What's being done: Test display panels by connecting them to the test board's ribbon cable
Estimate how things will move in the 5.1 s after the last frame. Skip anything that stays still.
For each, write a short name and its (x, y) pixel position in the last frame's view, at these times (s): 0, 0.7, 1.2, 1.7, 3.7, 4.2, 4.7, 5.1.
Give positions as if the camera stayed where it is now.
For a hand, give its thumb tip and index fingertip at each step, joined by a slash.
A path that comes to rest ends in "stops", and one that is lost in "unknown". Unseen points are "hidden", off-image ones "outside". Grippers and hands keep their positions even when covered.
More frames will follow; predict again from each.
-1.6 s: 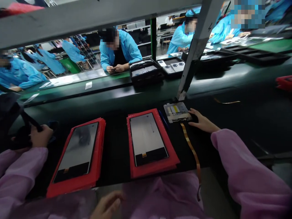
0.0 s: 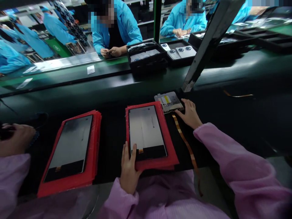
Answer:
display panel: (146, 132) (146, 132) (146, 132) (146, 132) (146, 132) (146, 132) (146, 132) (141, 126)
gold ribbon cable: (190, 151) (190, 151) (190, 151) (190, 151) (152, 120) (150, 120) (145, 129) (146, 127)
blue pen: hidden (162, 111) (185, 101) (196, 108) stops
red bubble wrap sleeve: (150, 136) (150, 136) (150, 136) (150, 136) (150, 136) (150, 136) (150, 136) (143, 128)
right hand: (176, 111)/(179, 101) (162, 122)/(162, 117) (182, 109)/(183, 104) (204, 162)/(207, 170) (136, 142)/(137, 142) (140, 137)/(136, 134) (138, 141)/(135, 144) (138, 141)/(135, 142)

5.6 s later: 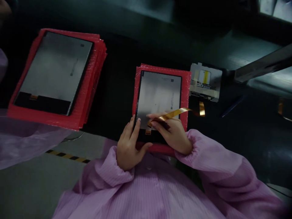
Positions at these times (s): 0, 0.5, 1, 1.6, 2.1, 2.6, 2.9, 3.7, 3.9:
display panel: (159, 105) (166, 104) (170, 102) stops
gold ribbon cable: (182, 111) (184, 105) (187, 104) (182, 104) (182, 106) (182, 106) (184, 109) (184, 108) (184, 107)
red bubble wrap sleeve: (161, 109) (168, 108) (172, 107) stops
left hand: (152, 142)/(140, 119) (159, 141)/(147, 117) (157, 138)/(155, 128) (156, 139)/(157, 133) (155, 139)/(157, 133) (155, 140)/(157, 133) (156, 140)/(156, 133) (157, 138)/(159, 130) (158, 140)/(157, 129)
right hand: (153, 121)/(147, 118) (160, 122)/(153, 121) (162, 121)/(157, 120) (161, 123)/(157, 122) (160, 123)/(157, 124) (160, 123)/(156, 122) stops

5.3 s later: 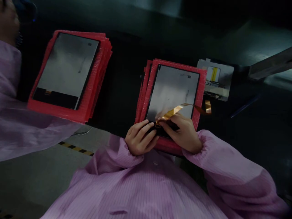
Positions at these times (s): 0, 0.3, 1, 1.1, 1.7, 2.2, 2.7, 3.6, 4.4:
gold ribbon cable: (186, 105) (186, 106) (186, 106) (186, 106) (186, 107) (188, 108) (188, 108) (189, 112) (189, 112)
left hand: (157, 135)/(156, 131) (157, 135)/(156, 131) (157, 135)/(156, 131) (157, 135)/(156, 131) (157, 135)/(156, 130) (156, 136)/(158, 129) (156, 136)/(158, 128) (155, 133)/(155, 124) (142, 125)/(137, 107)
right hand: (162, 121)/(159, 122) (163, 122)/(158, 121) (162, 121)/(159, 122) (162, 121)/(158, 122) (162, 123)/(157, 123) (162, 122)/(157, 125) (162, 122)/(157, 125) (249, 94)/(233, 86) (208, 99)/(197, 98)

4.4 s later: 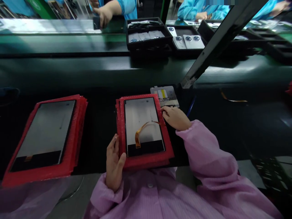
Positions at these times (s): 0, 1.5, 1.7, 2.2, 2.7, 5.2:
display panel: (144, 125) (144, 125) (144, 125) (133, 133) (137, 133) (151, 130)
left hand: (123, 151)/(115, 138) (116, 155)/(115, 142) (117, 154)/(113, 140) (115, 147)/(116, 137) (116, 153)/(120, 133) (111, 101)/(128, 101)
right hand: (164, 112)/(158, 113) (158, 103)/(153, 101) (158, 103)/(152, 101) (148, 162)/(141, 155) (143, 161)/(144, 146) (160, 161)/(159, 152)

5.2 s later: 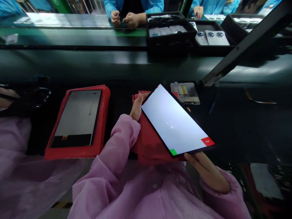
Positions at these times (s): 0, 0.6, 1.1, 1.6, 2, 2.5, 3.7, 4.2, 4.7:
display panel: (176, 123) (175, 128) (170, 110) (166, 107) (165, 110) (163, 112) hidden (164, 116) (164, 113)
left hand: (139, 92)/(153, 94) (119, 82)/(137, 82) (142, 100)/(165, 99) (140, 99)/(160, 97) (141, 102)/(158, 100) (139, 104)/(160, 104) unknown
right hand: (185, 153)/(181, 145) (194, 151)/(187, 142) (169, 137)/(171, 124) (184, 163)/(173, 145) (154, 119)/(152, 100) (172, 126)/(170, 114) unknown

